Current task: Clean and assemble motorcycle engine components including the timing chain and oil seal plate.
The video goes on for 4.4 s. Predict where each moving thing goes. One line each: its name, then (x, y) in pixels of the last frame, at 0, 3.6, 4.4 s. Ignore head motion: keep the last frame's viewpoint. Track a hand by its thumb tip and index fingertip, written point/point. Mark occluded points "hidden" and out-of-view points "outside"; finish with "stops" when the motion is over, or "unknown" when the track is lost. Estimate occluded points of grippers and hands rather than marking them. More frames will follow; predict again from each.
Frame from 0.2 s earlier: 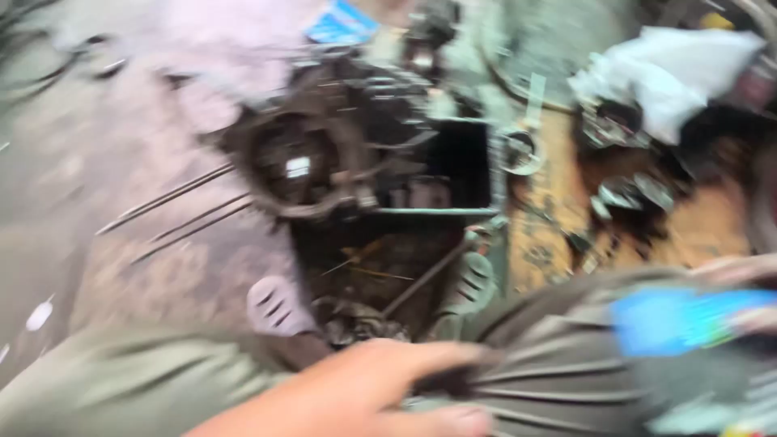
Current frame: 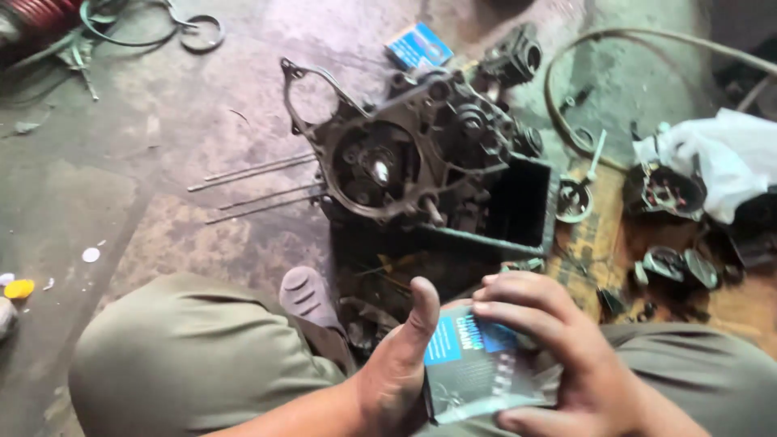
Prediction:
blue and black timing chain box: (480, 362) (488, 335) (448, 363)
left hand: (433, 301)/(516, 321) (336, 331)/(361, 337) (359, 309)/(395, 308)
right hand: (508, 421)/(489, 318) (531, 348)/(505, 316) (480, 357)/(474, 312)

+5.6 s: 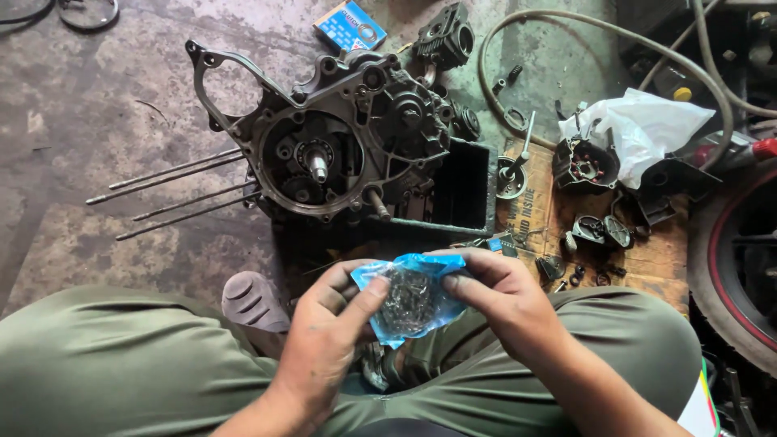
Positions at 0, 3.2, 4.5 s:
blue plastic pouch: (409, 295) hidden (398, 309)
metal timing chain: (408, 303) hidden (373, 295)
left hand: (378, 282)/(388, 271) (432, 330)/(433, 326) (369, 225)/(368, 235)
right hand: (449, 285)/(432, 261) (581, 391)/(564, 368) (403, 308)/(396, 295)

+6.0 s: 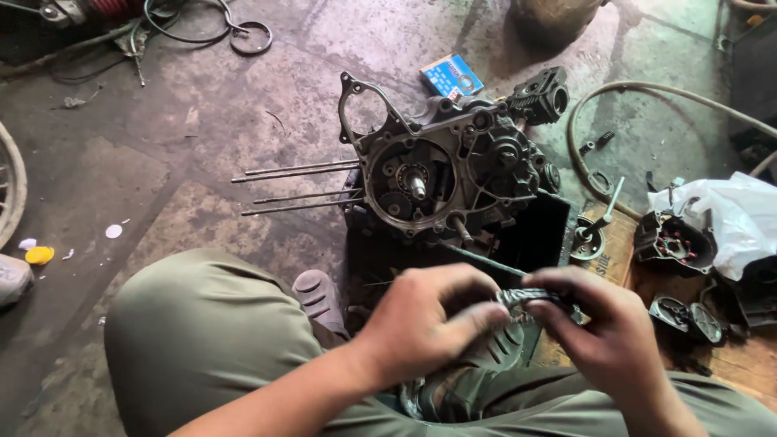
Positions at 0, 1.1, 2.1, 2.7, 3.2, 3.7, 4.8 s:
metal timing chain: (522, 297) (460, 192) (463, 197) hidden hidden hidden (378, 208)
left hand: (504, 322)/(500, 298) (364, 180)/(355, 189) (388, 176)/(344, 149) (393, 178)/(361, 158) (400, 188)/(366, 162) (394, 199)/(365, 172) (366, 197)/(356, 188)
right hand: (534, 306)/(530, 282) (570, 193)/(567, 181) (559, 164)/(557, 151) (380, 226)/(391, 191) (381, 216)/(412, 173) (379, 233)/(424, 178) (379, 247)/(400, 205)

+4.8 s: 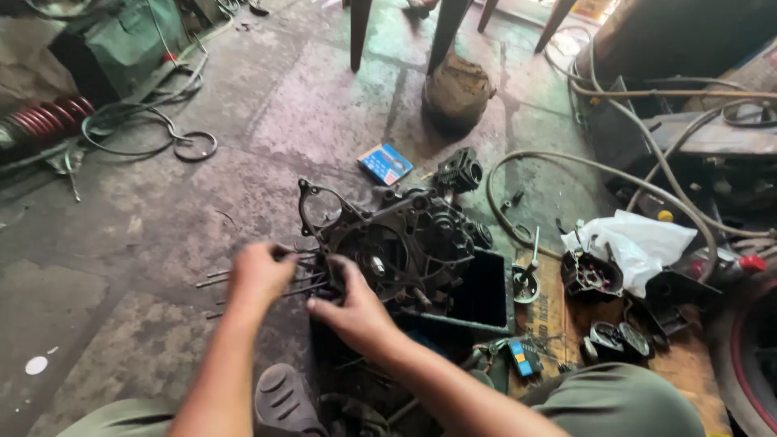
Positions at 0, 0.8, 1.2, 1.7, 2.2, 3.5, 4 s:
metal timing chain: (308, 267) (282, 245) (272, 243) (281, 235) (273, 250) (268, 253) (253, 233)
left hand: (296, 259)/(285, 252) (233, 247)/(220, 258) (235, 246)/(217, 251) (233, 235)/(221, 229) (223, 267)/(226, 251) (204, 258)/(206, 260) (197, 228)/(176, 232)
right hand: (313, 305)/(328, 261) (380, 250)/(395, 248) (383, 228)/(398, 227) (386, 210)/(388, 195) (379, 220)/(367, 214) (374, 232)/(368, 224) (371, 238)/(370, 228)

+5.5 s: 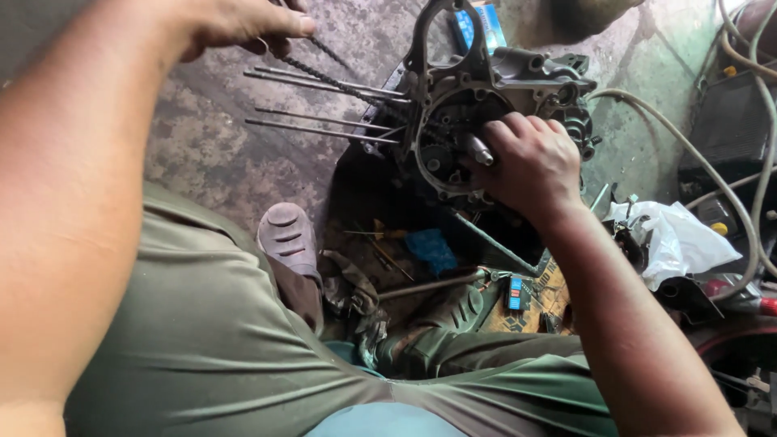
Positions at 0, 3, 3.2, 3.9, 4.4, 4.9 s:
right hand: (468, 154)/(491, 137) (514, 428)/(529, 431) (596, 408)/(609, 410) (425, 112)/(445, 74) (421, 112)/(439, 94) (424, 107)/(448, 81)

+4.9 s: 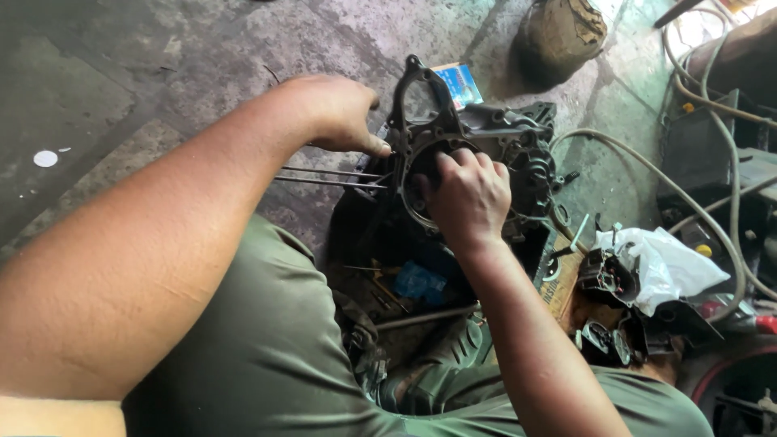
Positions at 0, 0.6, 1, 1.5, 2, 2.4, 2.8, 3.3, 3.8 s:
left hand: (386, 156)/(365, 105) (409, 162)/(399, 161) (414, 167)/(406, 169) (412, 162)/(409, 167) (410, 158)/(406, 162) (410, 157)/(407, 160) (412, 161)/(410, 162) (407, 158)/(409, 156) (410, 186)/(437, 147)
right hand: (419, 182)/(438, 160) (552, 263)/(564, 235) (537, 292)/(547, 258) (535, 299)/(542, 261) (534, 303)/(539, 267) (549, 305)/(550, 269) (619, 310)/(630, 273) (644, 328)/(658, 287) (630, 327)/(642, 286)

